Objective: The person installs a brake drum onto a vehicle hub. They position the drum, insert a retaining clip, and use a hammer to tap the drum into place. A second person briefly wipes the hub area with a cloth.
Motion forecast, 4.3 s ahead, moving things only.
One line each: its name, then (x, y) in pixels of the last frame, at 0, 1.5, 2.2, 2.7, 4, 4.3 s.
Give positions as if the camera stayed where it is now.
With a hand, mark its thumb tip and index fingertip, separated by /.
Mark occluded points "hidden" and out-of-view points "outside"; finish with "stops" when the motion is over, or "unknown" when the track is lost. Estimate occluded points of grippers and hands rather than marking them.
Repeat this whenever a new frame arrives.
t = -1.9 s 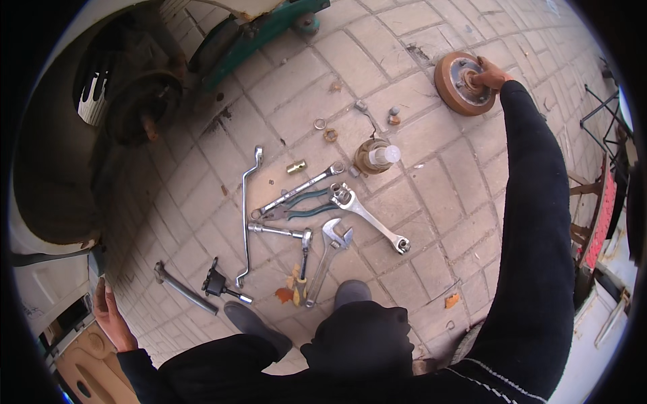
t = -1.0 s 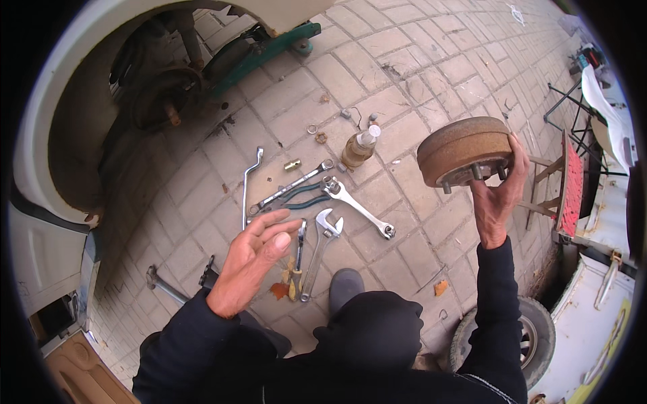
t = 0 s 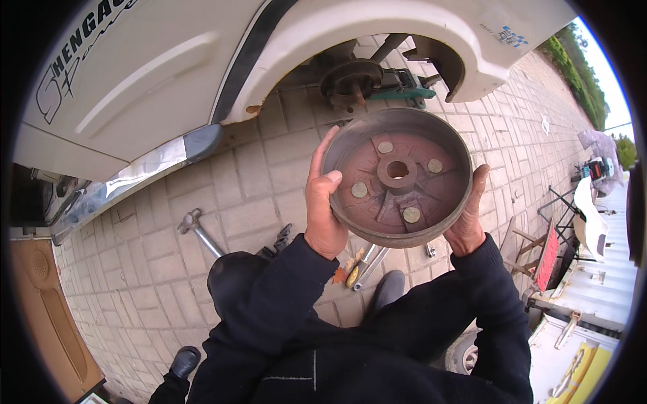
rusty brake drum: (397, 177) (319, 159) (344, 147) (296, 171) (289, 193) (290, 194)
left hand: (335, 171)/(340, 128) (282, 138)/(295, 156) (312, 129)/(322, 140) (266, 158)/(276, 170) (256, 173)/(256, 186) (255, 177)/(252, 189)
right hand: (484, 159)/(422, 144) (364, 133)/(337, 138) (388, 127)/(365, 132) (335, 155)/(320, 163) (312, 179)/(315, 189) (316, 183)/(317, 190)

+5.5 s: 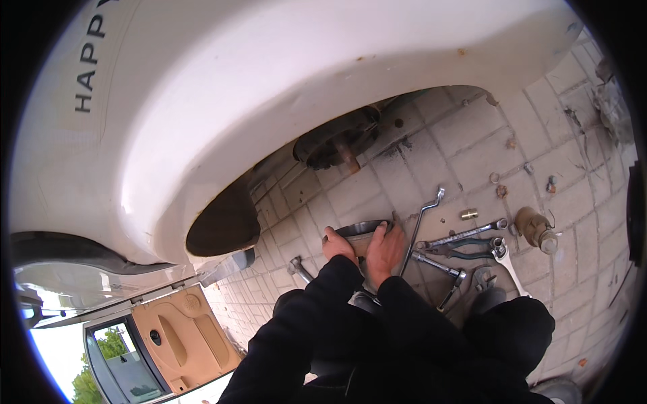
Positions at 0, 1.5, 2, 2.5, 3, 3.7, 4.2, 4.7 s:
right hand: (383, 224)/(393, 225) (367, 228)/(395, 212) (365, 229)/(393, 212) (367, 228)/(397, 209) (366, 229)/(392, 212) stops

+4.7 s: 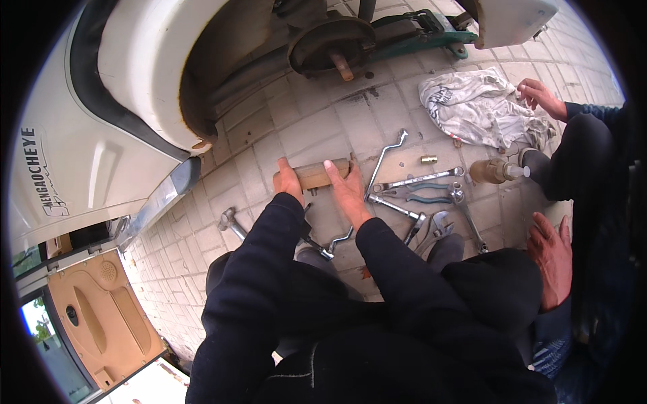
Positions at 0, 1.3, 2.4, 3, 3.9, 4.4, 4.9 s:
rusty brake drum: (312, 175) (315, 154) (312, 156) (311, 157) (322, 155) stops
left hand: (280, 157)/(289, 169) (286, 133)/(303, 149) (281, 137)/(298, 148) (283, 137)/(299, 148) (292, 137)/(299, 151) stops
right hand: (325, 163)/(351, 161) (335, 137)/(342, 138) (332, 140)/(345, 141) (332, 142)/(345, 144) (338, 58)/(338, 77) (334, 63)/(346, 68) (334, 62)/(350, 68)

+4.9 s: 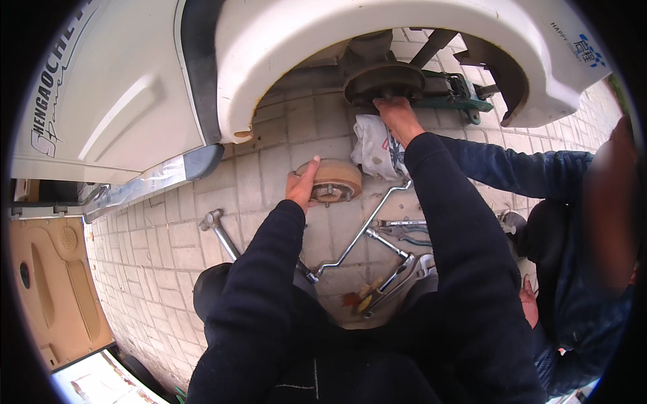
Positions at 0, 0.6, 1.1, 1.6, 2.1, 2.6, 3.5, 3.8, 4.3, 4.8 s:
left hand: (317, 155)/(303, 171) (308, 155)/(306, 170) (305, 155)/(304, 170) (305, 155)/(304, 170) (304, 156)/(305, 169) (307, 155)/(307, 169) stops
right hand: (373, 97)/(382, 107) (357, 179)/(370, 185) (354, 180)/(355, 189) (349, 181)/(353, 187) (353, 180)/(355, 188) stops

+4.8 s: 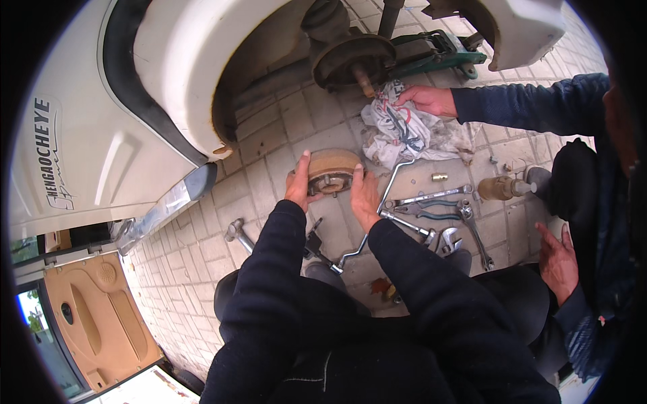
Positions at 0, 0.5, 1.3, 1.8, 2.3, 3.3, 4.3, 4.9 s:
rusty brake drum: (332, 173) (330, 173) (330, 172) (330, 172) (328, 172) (334, 168) (320, 147) (304, 150)
right hand: (358, 166)/(364, 173) (358, 165)/(362, 175) (356, 166)/(362, 174) (357, 165)/(363, 173) (355, 162)/(358, 167) (363, 149)/(363, 160) (361, 127)/(348, 131) (345, 128)/(329, 131)

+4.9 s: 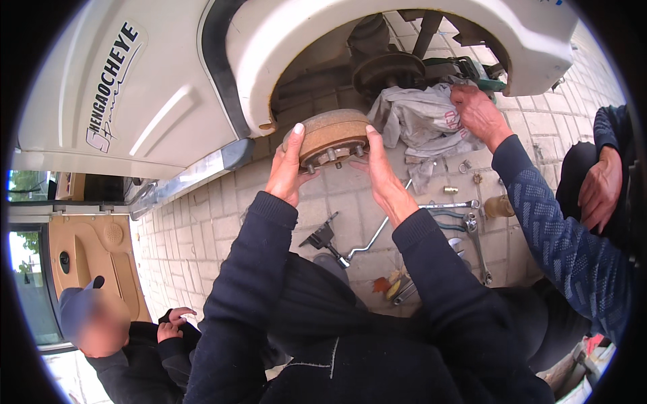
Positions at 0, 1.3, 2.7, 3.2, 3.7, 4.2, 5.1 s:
rusty brake drum: (333, 140) (391, 106) (396, 99) (392, 92) (389, 87) (386, 84) (377, 81)
left hand: (295, 124)/(307, 134) (359, 85)/(370, 98) (367, 78)/(377, 92) (364, 72)/(373, 85) (363, 67)/(369, 79) (356, 62)/(369, 76) (345, 63)/(359, 77)
right hand: (371, 126)/(356, 131) (426, 92)/(413, 97) (429, 85)/(416, 97) (427, 75)/(419, 91) (421, 73)/(417, 93) (418, 66)/(412, 87) (404, 64)/(407, 87)

